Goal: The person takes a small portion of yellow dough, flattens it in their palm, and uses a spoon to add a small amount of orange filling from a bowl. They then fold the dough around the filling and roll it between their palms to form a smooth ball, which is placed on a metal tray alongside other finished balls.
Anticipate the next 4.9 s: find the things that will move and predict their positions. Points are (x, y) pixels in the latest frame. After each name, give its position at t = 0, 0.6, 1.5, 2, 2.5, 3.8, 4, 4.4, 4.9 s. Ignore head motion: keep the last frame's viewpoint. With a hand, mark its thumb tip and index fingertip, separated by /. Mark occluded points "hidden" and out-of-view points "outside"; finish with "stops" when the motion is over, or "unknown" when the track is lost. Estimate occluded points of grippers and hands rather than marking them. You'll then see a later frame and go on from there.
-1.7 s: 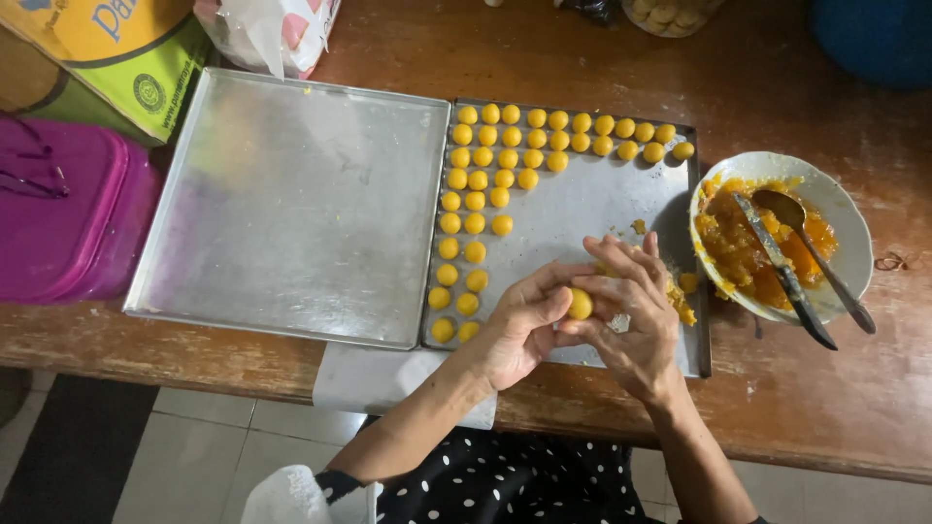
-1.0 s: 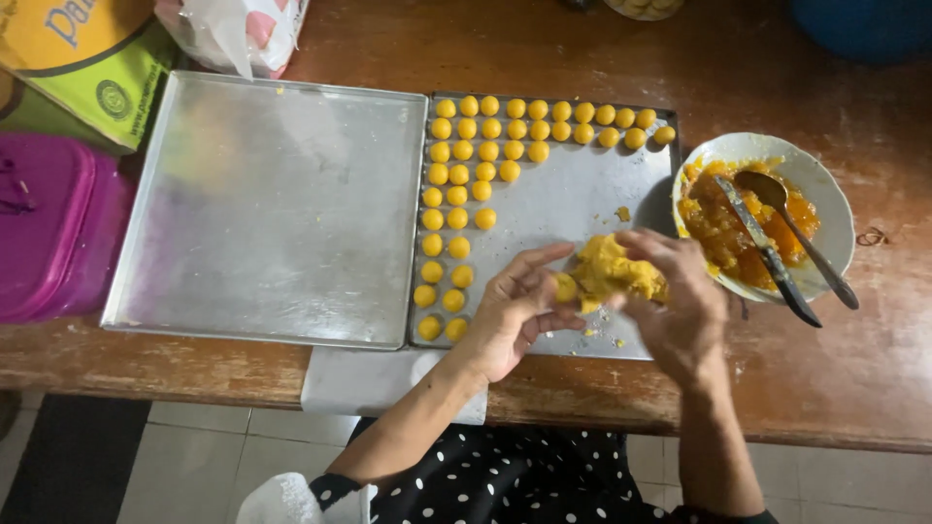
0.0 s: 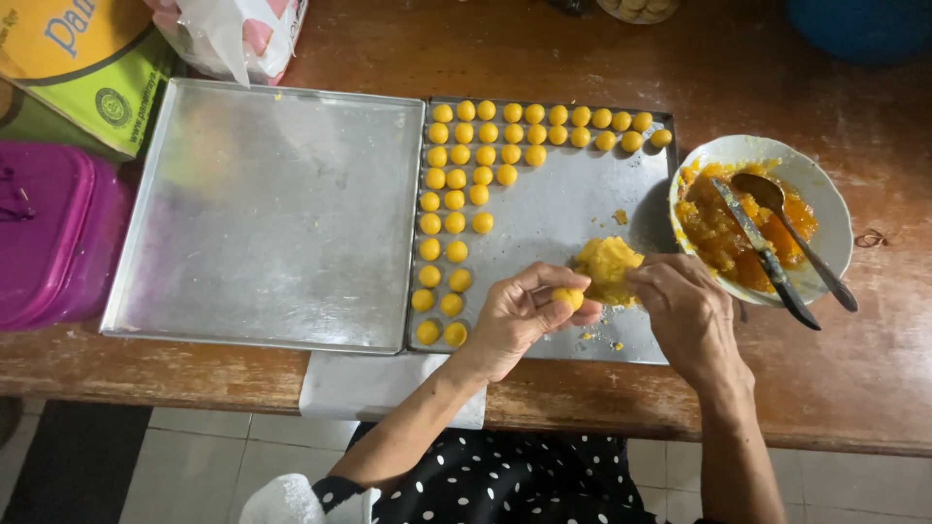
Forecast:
small yellow dough ball: (568, 298) (579, 294) (584, 303) (565, 295) (545, 287) (578, 303) (582, 297) (592, 309) (592, 310)
left hand: (571, 301)/(586, 274) (574, 299)/(590, 271) (584, 305)/(590, 281) (522, 231)/(591, 209) (473, 207)/(559, 182) (571, 301)/(585, 276) (578, 304)/(591, 275) (584, 302)/(604, 288) (585, 312)/(601, 291)
right hand: (636, 279)/(633, 276) (654, 279)/(640, 272) (585, 327)/(584, 287) (563, 417)/(527, 321) (552, 431)/(510, 327) (561, 334)/(571, 266) (585, 315)/(584, 290) (586, 334)/(587, 296) (585, 330)/(586, 305)

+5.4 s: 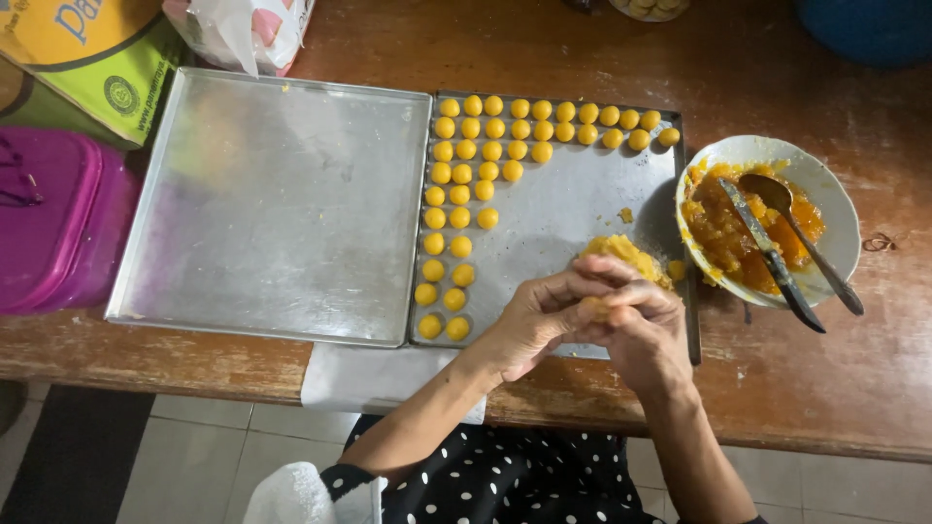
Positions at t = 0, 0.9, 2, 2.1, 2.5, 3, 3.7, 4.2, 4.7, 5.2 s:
small yellow dough ball: (601, 310) (547, 296) (508, 306) (508, 308) (509, 316) (563, 300) (543, 319) (528, 331) (553, 310) (505, 249)
left hand: (598, 306)/(612, 290) (517, 247)/(577, 224) (452, 206)/(531, 181) (489, 222)/(571, 208) (466, 214)/(532, 195) (558, 280)/(588, 268) (483, 246)/(566, 242) (493, 247)/(566, 238) (543, 297)/(570, 293) (542, 356)/(581, 334)
right hand: (614, 309)/(607, 303) (553, 365)/(552, 276) (560, 401)/(513, 311) (514, 417)/(482, 314) (589, 387)/(513, 325) (540, 325)/(555, 265) (525, 403)/(502, 321) (546, 375)/(519, 305) (529, 330)/(540, 285) (508, 266)/(499, 241)

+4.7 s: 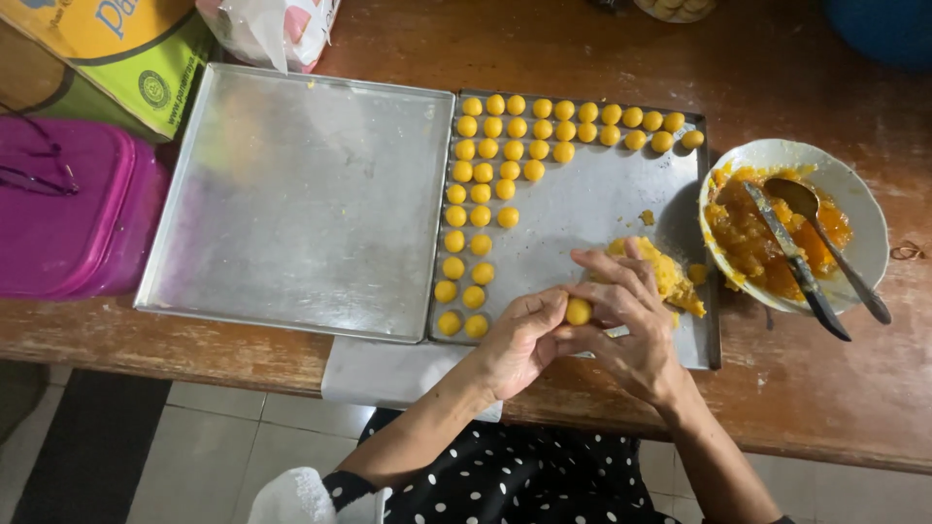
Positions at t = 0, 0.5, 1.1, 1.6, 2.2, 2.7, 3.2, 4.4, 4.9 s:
small yellow dough ball: (578, 310) (528, 248) (509, 244) stops
large lump of yellow dough: (654, 272) (654, 272) (654, 272) (632, 271) (637, 271) (640, 265) (631, 265) (629, 262) (641, 259)
left hand: (567, 297)/(594, 294) (566, 355)/(604, 335) (563, 353)/(600, 333) (587, 350)/(619, 329) (591, 310)/(612, 289) (599, 354)/(612, 344) (617, 378)/(622, 372) stops
right hand: (554, 330)/(565, 285) (530, 265)/(522, 240) (519, 255)/(507, 231) (649, 288)/(643, 254) (655, 275)/(652, 266) (615, 283)/(624, 237) (631, 294)/(631, 245) (625, 283)/(604, 240) (642, 311)/(620, 275)

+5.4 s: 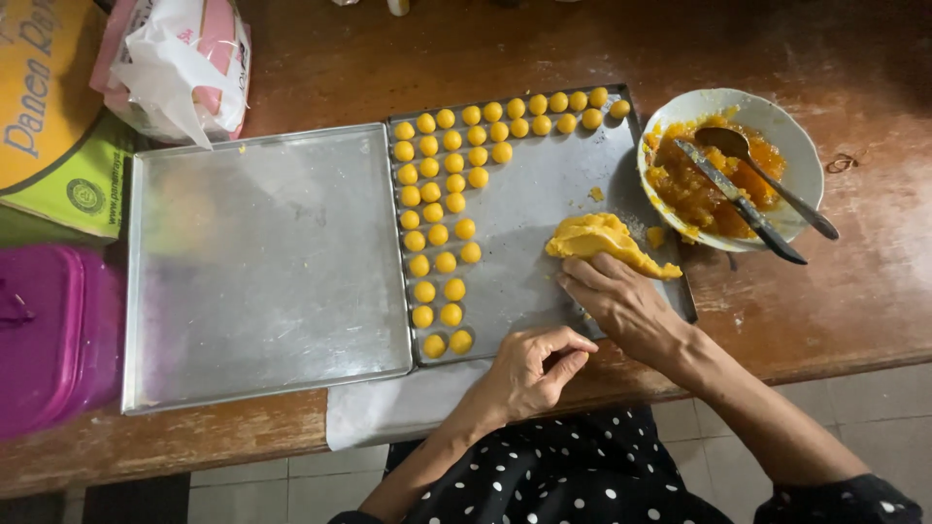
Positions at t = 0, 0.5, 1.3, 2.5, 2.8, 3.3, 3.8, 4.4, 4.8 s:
small flattened yellow dough piece: hidden hidden hidden (588, 260) (582, 261) (575, 271) (569, 269) (597, 278) (595, 279)
black-handled knife: (738, 201) (738, 201) (738, 201) (738, 201) (738, 201) (738, 201) (738, 201) (744, 190) (789, 215)
left hand: (587, 350)/(596, 347) (586, 348)/(592, 344) (585, 275)/(588, 241) (592, 266)/(593, 224) (588, 263)/(598, 233) (579, 261)/(592, 246) (578, 268)/(585, 243) (601, 272)/(611, 260) (606, 278)/(609, 264)
right hand: (582, 290)/(566, 290) (602, 277)/(595, 274) (611, 245)/(605, 228) (600, 269)/(605, 234) (580, 276)/(587, 259) (605, 258)/(611, 249) (658, 236)/(646, 236) (797, 211)/(753, 188) (843, 235)/(796, 212)

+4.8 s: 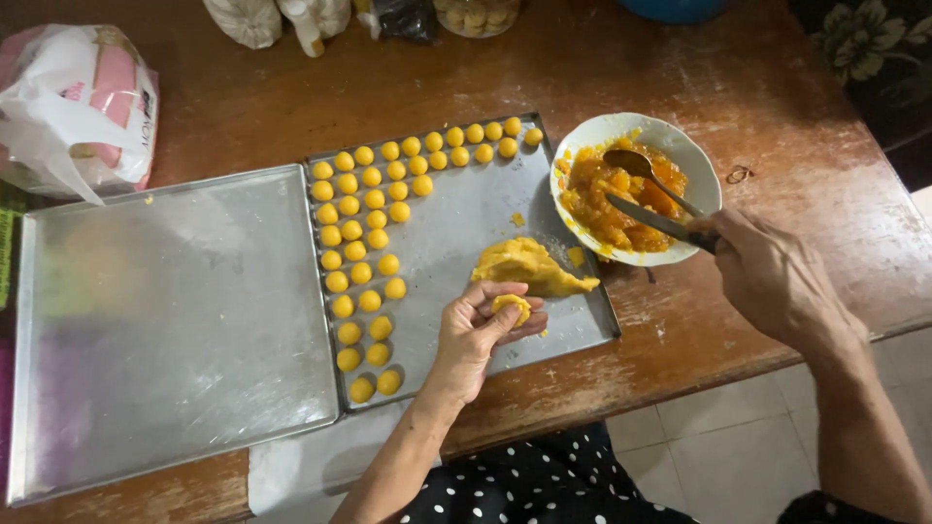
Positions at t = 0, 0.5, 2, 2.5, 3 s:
small flattened yellow dough piece: (511, 309) (509, 309) (513, 309) (507, 292) (501, 288)
black-handled knife: (684, 233) (692, 265) (676, 274) (627, 299) (572, 296)
left hand: (521, 307)/(524, 292) (513, 307)/(522, 294) (518, 309)/(524, 290) (496, 293)/(509, 270) (490, 294)/(501, 268)
right hand: (731, 249)/(691, 229) (721, 275)/(702, 269) (694, 280)/(686, 275) (650, 310)/(633, 278) (613, 292)/(580, 298)

